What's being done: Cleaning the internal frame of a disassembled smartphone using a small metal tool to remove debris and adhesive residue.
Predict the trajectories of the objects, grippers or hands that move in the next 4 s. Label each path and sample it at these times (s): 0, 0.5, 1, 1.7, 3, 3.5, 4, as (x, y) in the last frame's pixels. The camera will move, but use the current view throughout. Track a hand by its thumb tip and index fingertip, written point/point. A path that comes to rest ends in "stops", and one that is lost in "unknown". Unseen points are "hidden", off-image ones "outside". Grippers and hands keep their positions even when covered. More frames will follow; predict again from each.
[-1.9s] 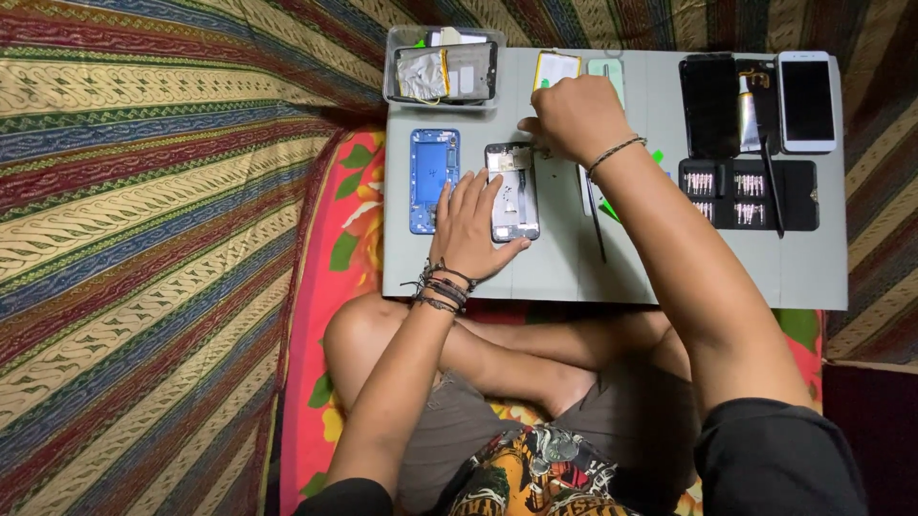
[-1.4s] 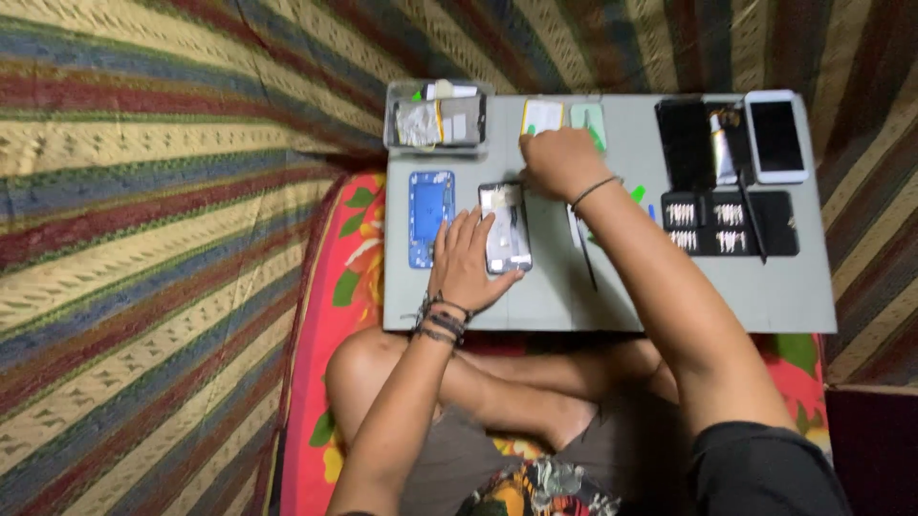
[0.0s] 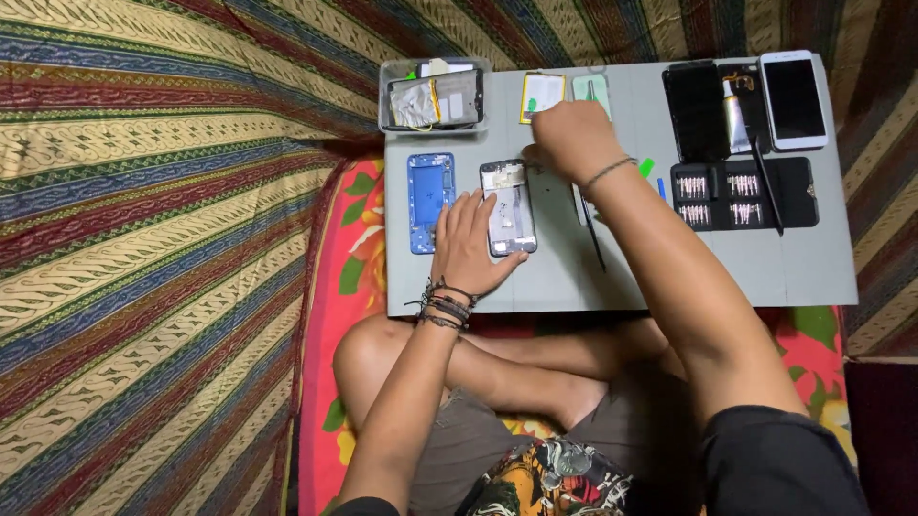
copper-colored precision screwdriver: (527, 174) (544, 201) (548, 202) (550, 202) (546, 205) (533, 204) (528, 212)
left hand: (527, 255)/(494, 196) (528, 252)/(494, 195) (493, 208)/(501, 203) (498, 198)/(499, 199) (489, 197)/(486, 196) (483, 202)/(482, 205) (492, 200)/(498, 200)
right hand: (534, 150)/(552, 137) (551, 206)/(550, 218) (551, 207)/(552, 211) (553, 206)/(553, 212) (550, 207)/(549, 213) (549, 213)/(538, 201) (537, 221)/(536, 217)

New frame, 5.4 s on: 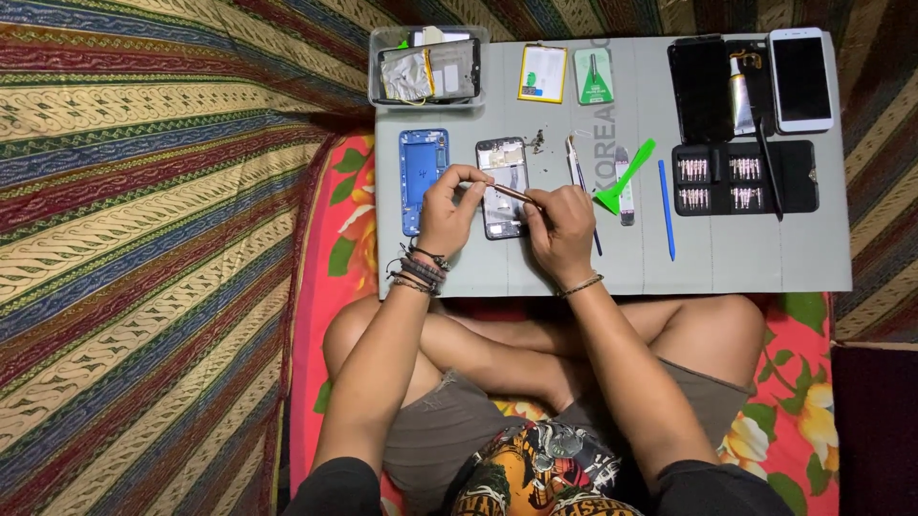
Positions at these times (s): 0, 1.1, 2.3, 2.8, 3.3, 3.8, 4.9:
copper-colored precision screwdriver: (516, 195) (551, 174) (547, 151) (544, 142) (552, 140) (544, 145) (534, 153)
left hand: (482, 181)/(488, 182) (537, 239)/(480, 158) (529, 241)/(478, 172) (526, 241)/(481, 174) (536, 234)/(485, 166) (532, 237)/(483, 178) (501, 219)/(465, 190)
right hand: (525, 203)/(524, 196) (557, 187)/(552, 182) (547, 158)/(554, 153) (547, 141)/(551, 140) (556, 140)/(559, 140) (550, 144)/(551, 144) (533, 156)/(538, 144)

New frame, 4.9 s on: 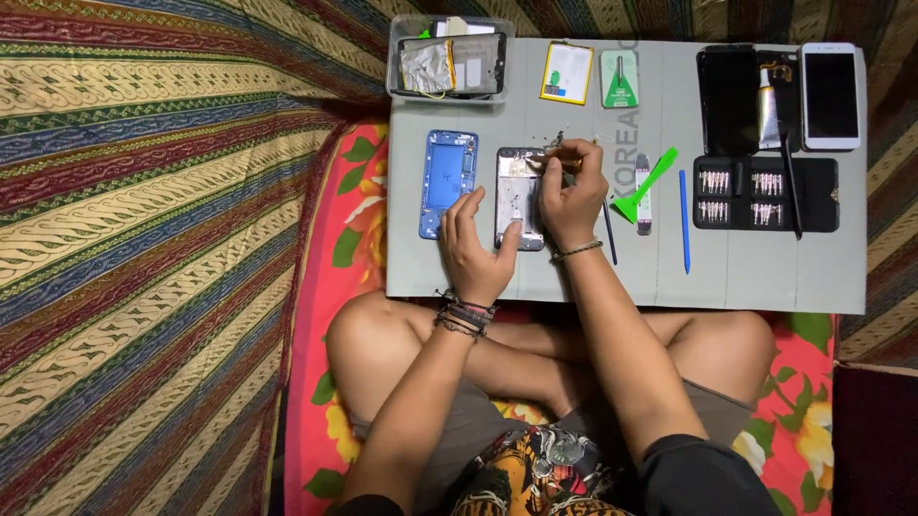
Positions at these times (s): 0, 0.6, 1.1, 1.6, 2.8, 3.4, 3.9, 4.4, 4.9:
copper-colored precision screwdriver: (556, 155) (543, 152) (525, 138) hidden hidden hidden (575, 165) (549, 198) (556, 199)
left hand: (520, 222)/(484, 190) (516, 217)/(482, 189) (517, 220)/(488, 192) (520, 221)/(494, 194) (517, 222)/(498, 204) (515, 222)/(497, 204) (514, 218)/(497, 203) (495, 188)/(497, 177) (504, 188)/(504, 190)
right hand: (556, 157)/(562, 145) (547, 148)/(550, 133) (532, 128)/(536, 128) (526, 133)/(533, 121) (530, 139)/(536, 118) (519, 138)/(532, 126) (579, 167)/(585, 166) (559, 207)/(556, 204) (564, 208)/(562, 204)

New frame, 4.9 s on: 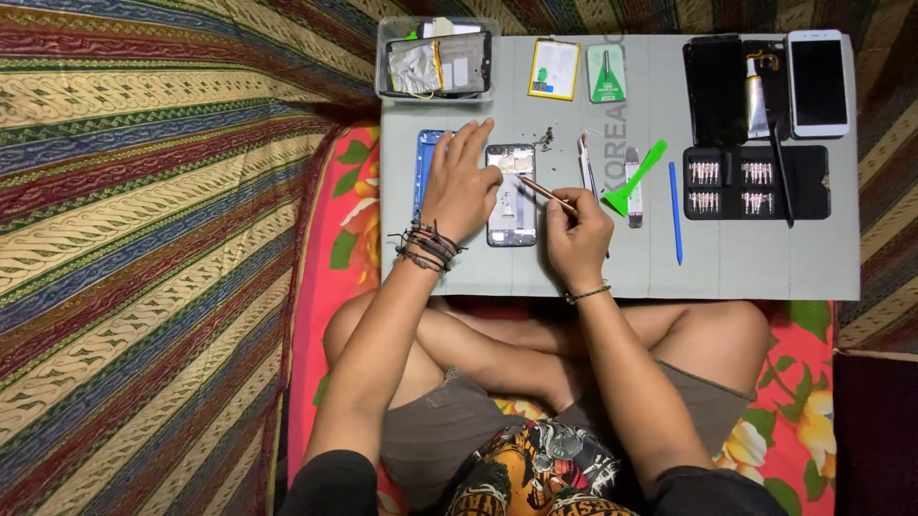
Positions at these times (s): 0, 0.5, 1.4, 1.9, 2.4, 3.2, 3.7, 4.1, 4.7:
right hand: (554, 202)/(552, 197) (556, 200)/(554, 196) (551, 204)/(546, 198) (550, 205)/(545, 198) (550, 204)/(546, 198) (545, 206)/(541, 207) stops

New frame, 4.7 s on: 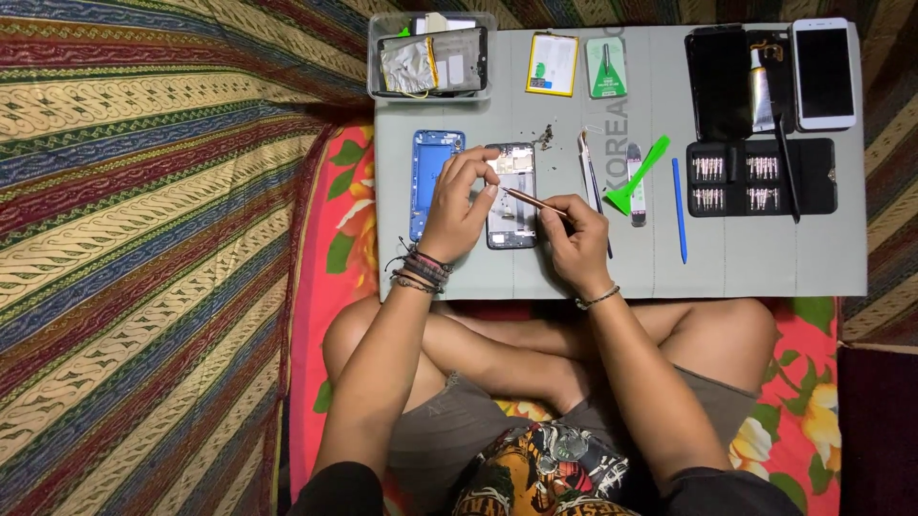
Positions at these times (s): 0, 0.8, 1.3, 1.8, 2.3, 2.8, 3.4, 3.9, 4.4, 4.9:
copper-colored precision screwdriver: (536, 202) (564, 194) (561, 195) (547, 191) (546, 181) (548, 168) (541, 153) (539, 153) (531, 145) (520, 138)
left hand: (494, 182)/(496, 184) (503, 253)/(473, 159) (522, 247)/(474, 161) (525, 248)/(477, 159) stops
right hand: (543, 208)/(537, 212) (567, 200)/(568, 195) (562, 200)/(564, 195) (551, 193)/(554, 194) (547, 184)/(553, 188) (555, 171)/(561, 168) (547, 152)/(554, 150) (546, 151)/(554, 149) (540, 145)/(543, 131) (525, 127)/(540, 118)

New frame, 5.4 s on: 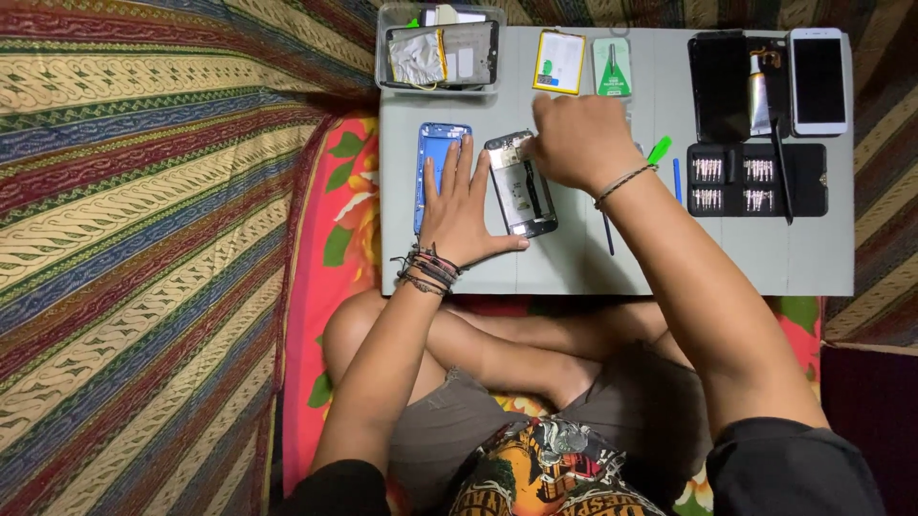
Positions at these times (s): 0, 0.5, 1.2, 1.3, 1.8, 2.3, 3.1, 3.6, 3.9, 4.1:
smartphone internal frame: (521, 185) (525, 182) (527, 182) (526, 182) (517, 177) (517, 176) (522, 155) (534, 162) stops
copper-colored precision screwdriver: (528, 142) (533, 138) (541, 132) (542, 131) (571, 167) (553, 161) (554, 132) (571, 184) (557, 198) (552, 198)
left hand: (525, 244)/(480, 151) (531, 242)/(487, 149) (534, 239)/(489, 147) (532, 241)/(488, 148) (535, 235)/(488, 151) (514, 221)/(489, 150) (504, 199)/(485, 155) (501, 200)/(482, 155) stops
right hand: (535, 139)/(557, 120) (533, 138)/(544, 126) (542, 137)/(547, 123) (553, 142)/(555, 133) (571, 195)/(562, 174) (519, 216)/(543, 172) (541, 173)/(545, 128) (566, 190)/(565, 172) (557, 198)/(550, 193) (551, 199)/(544, 192)

